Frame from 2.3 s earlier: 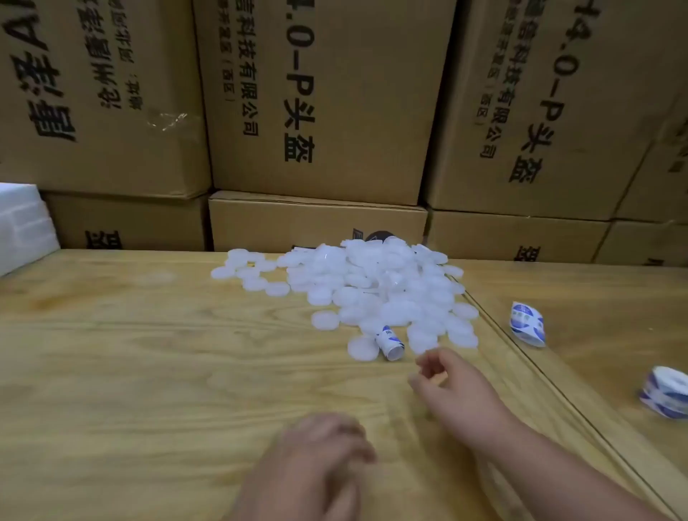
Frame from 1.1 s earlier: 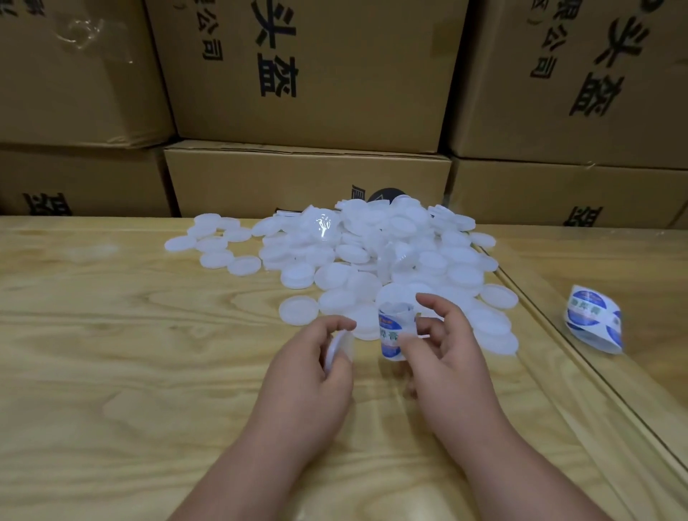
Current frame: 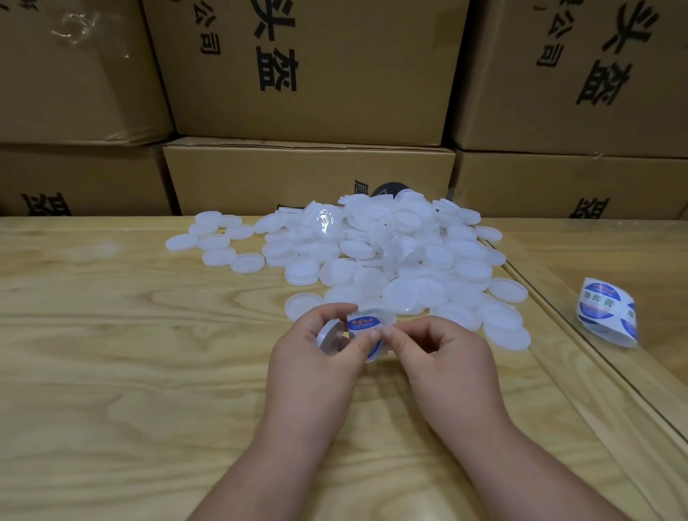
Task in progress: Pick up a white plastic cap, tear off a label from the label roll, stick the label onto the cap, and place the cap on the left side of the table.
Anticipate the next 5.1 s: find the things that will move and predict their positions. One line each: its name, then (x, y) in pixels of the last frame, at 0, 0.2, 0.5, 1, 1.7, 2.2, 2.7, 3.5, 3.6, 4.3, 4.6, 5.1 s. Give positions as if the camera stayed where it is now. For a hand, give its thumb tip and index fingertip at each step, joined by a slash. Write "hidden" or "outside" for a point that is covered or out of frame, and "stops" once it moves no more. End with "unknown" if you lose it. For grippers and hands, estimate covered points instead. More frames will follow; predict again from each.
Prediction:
small curled roll of blue-and-white labels: (370, 331) (377, 326) (392, 320) (395, 328) (387, 340) (387, 340) (387, 340) hidden hidden hidden hidden (384, 338)
white plastic cap: (330, 335) (317, 332) (340, 339) (345, 340) (321, 332) (326, 341) (331, 328) (348, 331) (348, 332) (346, 329) (338, 328) (310, 319)
left hand: (382, 331)/(360, 314) (381, 328)/(346, 297) (389, 338)/(376, 317) (387, 337)/(383, 324) (350, 324)/(355, 306) (322, 316)/(353, 304) (347, 312)/(341, 300) (349, 329)/(363, 300) (354, 314)/(363, 300) (340, 335)/(357, 300) (350, 325)/(350, 298) (299, 295)/(296, 277)
right hand: (386, 331)/(388, 336) (389, 331)/(398, 346) (401, 322)/(403, 320) (391, 330)/(379, 323) (404, 328)/(389, 304) (390, 328)/(390, 328) (397, 317)/(417, 305) (368, 333)/(390, 323) (367, 333)/(389, 324) (368, 332)/(389, 333) (369, 328)/(381, 331) (392, 324)/(397, 331)

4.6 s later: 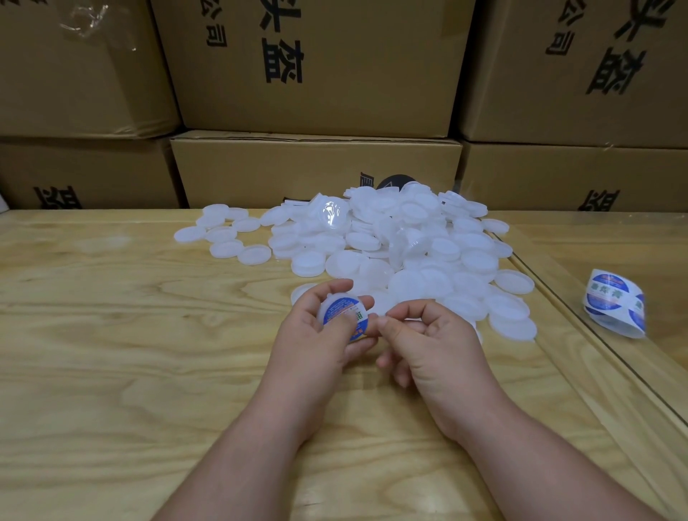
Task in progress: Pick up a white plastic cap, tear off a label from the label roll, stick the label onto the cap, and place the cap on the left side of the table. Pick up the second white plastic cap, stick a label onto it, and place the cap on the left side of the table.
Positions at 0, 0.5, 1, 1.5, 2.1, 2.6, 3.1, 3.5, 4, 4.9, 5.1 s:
small curled roll of blue-and-white labels: hidden (389, 326) (382, 327) (381, 331) (395, 318) (414, 291) (434, 323) (450, 340) (425, 355) (398, 356) (396, 337)
white plastic cap: (344, 317) (316, 308) (212, 324) (201, 347) stops
white plastic cap: hidden hidden hidden hidden hidden (378, 303) (370, 325) (345, 323) (345, 350) (317, 332) (328, 336)
left hand: (355, 314)/(356, 287) (306, 284)/(303, 266) (214, 304)/(144, 282) (311, 310)/(324, 285) (366, 343)/(377, 328) (373, 331)/(369, 280) (380, 343)/(368, 348) (348, 323)/(354, 300) (348, 338)/(342, 358) (332, 314)/(343, 309) (349, 321)/(357, 305)
right hand: (374, 317)/(387, 320) (397, 313)/(402, 320) (394, 310)/(398, 320) (395, 311)/(401, 318) (390, 325)/(406, 303) (414, 317)/(412, 320) (423, 348)/(428, 355) (444, 355)/(423, 328) (439, 333)/(463, 366) (396, 333)/(409, 342) (387, 346)/(403, 352)

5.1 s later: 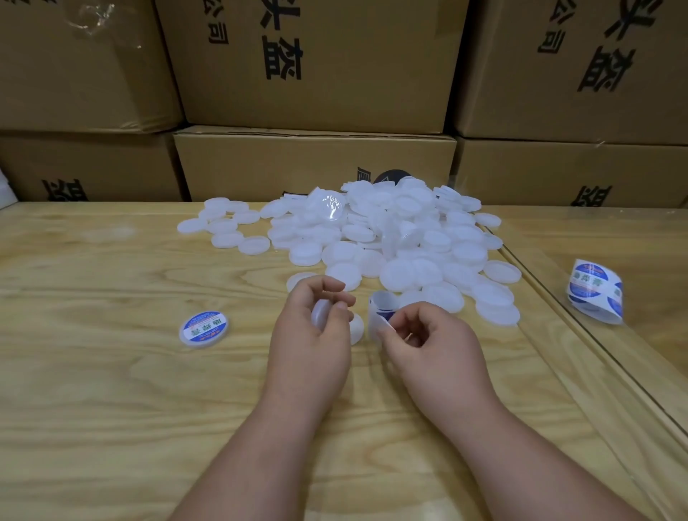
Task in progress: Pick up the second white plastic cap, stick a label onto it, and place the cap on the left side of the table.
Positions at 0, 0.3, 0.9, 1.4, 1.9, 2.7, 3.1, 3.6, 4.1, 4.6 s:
small curled roll of blue-and-white labels: (382, 315) (400, 316) (400, 327) (392, 333) (390, 320) (387, 345) (384, 357) stops
white plastic cap: (320, 315) (346, 329) (344, 324) (342, 325) (315, 313) (330, 319) (328, 328) (339, 315) (352, 319) (354, 318)
left hand: (340, 302)/(347, 287) (386, 318)/(383, 320) (392, 320)/(383, 312) (375, 315)/(380, 315) (331, 297)/(340, 282) (345, 309)/(368, 301) (317, 300)/(334, 280) (325, 289)/(344, 282) (356, 299)/(359, 289) (348, 285)/(358, 289)
right hand: (376, 326)/(390, 332) (420, 325)/(436, 331) (390, 311)/(391, 315) (388, 310)/(380, 316) (415, 316)/(415, 299) (383, 317)/(383, 289) (403, 306)/(405, 306) (371, 317)/(395, 286) (371, 318)/(390, 289) (370, 318)/(387, 290)

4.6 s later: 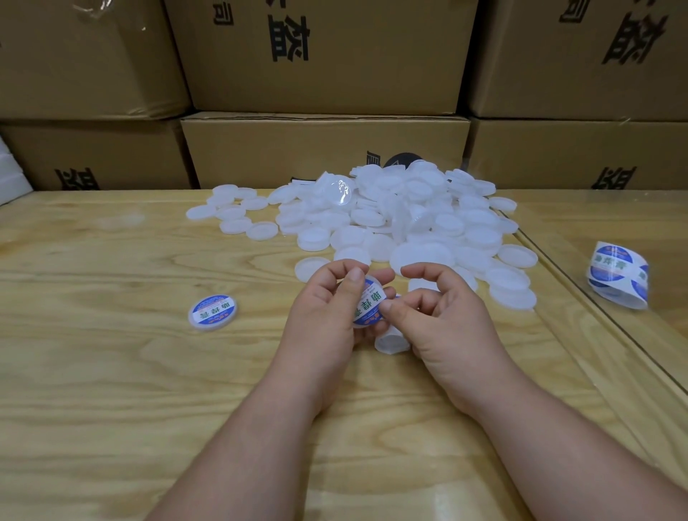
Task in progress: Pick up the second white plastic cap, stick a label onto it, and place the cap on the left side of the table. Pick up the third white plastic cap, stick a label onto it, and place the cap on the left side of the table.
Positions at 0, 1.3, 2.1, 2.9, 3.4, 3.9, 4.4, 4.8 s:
small curled roll of blue-and-white labels: (392, 337) (392, 337) (392, 337) (392, 337) (392, 337) (380, 304) (371, 277) (359, 273)
white plastic cap: (363, 301) (373, 296) (388, 280) (240, 277) stops
white plastic cap: hidden hidden hidden (343, 309) (349, 308) (346, 291) (334, 295) (326, 289)
left hand: (357, 267)/(367, 271) (390, 309)/(364, 266) (386, 288)/(371, 255) (264, 287)/(250, 285) (348, 298)/(319, 274) (345, 294)/(341, 280) (363, 270)/(338, 236) (356, 263)/(361, 268)
right hand: (380, 300)/(397, 272) (387, 294)/(387, 278) (410, 273)/(405, 282) (422, 275)/(408, 295) (379, 304)/(393, 272) (391, 312)/(399, 287) (391, 295)/(405, 309) (401, 294)/(383, 300)

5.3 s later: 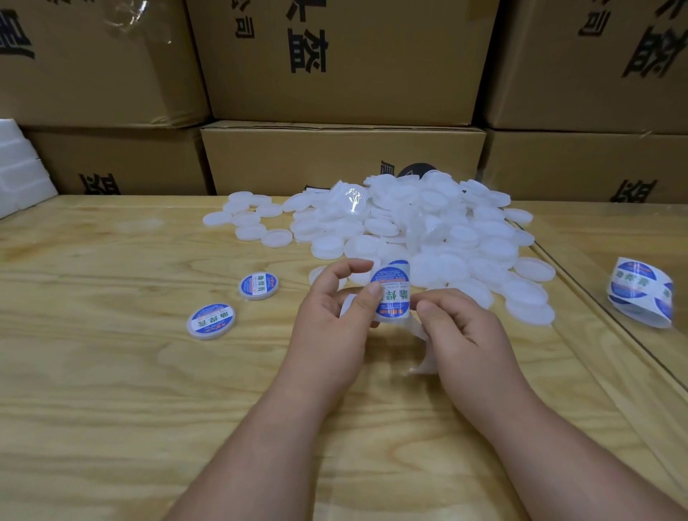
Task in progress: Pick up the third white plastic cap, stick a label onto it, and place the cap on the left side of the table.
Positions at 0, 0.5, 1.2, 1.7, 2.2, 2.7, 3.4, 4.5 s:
small curled roll of blue-and-white labels: (398, 301) (407, 308) (423, 308) (412, 328) (406, 313) (418, 327) (417, 330) (427, 318)
white plastic cap: (349, 306) (361, 311) (386, 331) (361, 312) (362, 311) (383, 331) (380, 328) (372, 322)
left hand: (375, 284)/(374, 265) (396, 284)/(389, 265) (426, 331)/(433, 317) (394, 295)/(398, 278) (411, 308)/(400, 289) (422, 322)/(422, 291) (421, 325)/(422, 294) (417, 313)/(417, 310)
right hand: (418, 301)/(399, 307) (408, 304)/(420, 299) (430, 289)/(419, 298) (410, 315)/(399, 308) (414, 301)/(409, 314) (431, 293)/(427, 308) (436, 303)/(445, 275) (460, 292)/(467, 281)

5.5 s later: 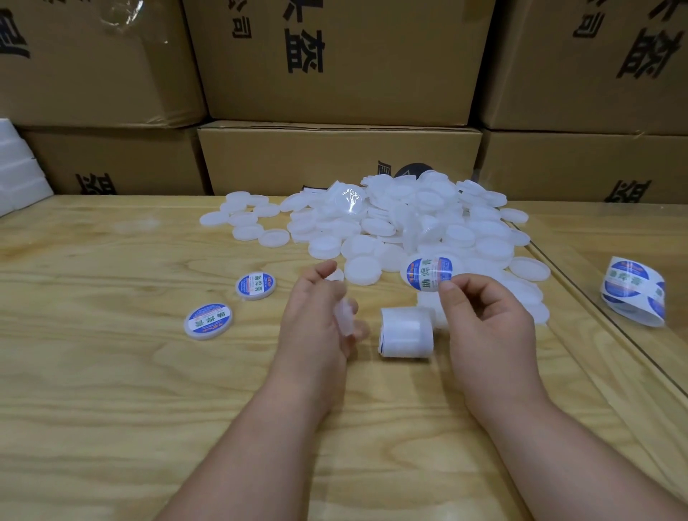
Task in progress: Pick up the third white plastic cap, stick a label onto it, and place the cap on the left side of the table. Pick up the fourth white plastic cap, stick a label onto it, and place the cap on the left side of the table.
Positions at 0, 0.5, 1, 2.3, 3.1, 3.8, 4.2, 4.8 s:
white plastic cap: (343, 315) (344, 297) (374, 307) (371, 303) (296, 290) (242, 293) (251, 325) (251, 325)
left hand: (352, 285)/(345, 263) (326, 258)/(350, 261) (372, 289)/(391, 275) (369, 315)/(392, 273) (279, 271)/(286, 261) (248, 279)/(187, 306) (311, 284)/(307, 253) (362, 318)/(350, 268)
right hand: (445, 282)/(443, 290) (426, 301)/(422, 308) (391, 314)/(391, 324) (395, 312)/(392, 310) (424, 305)/(420, 301) (450, 302)/(465, 269) (424, 302)/(428, 287) (406, 329)/(401, 307)

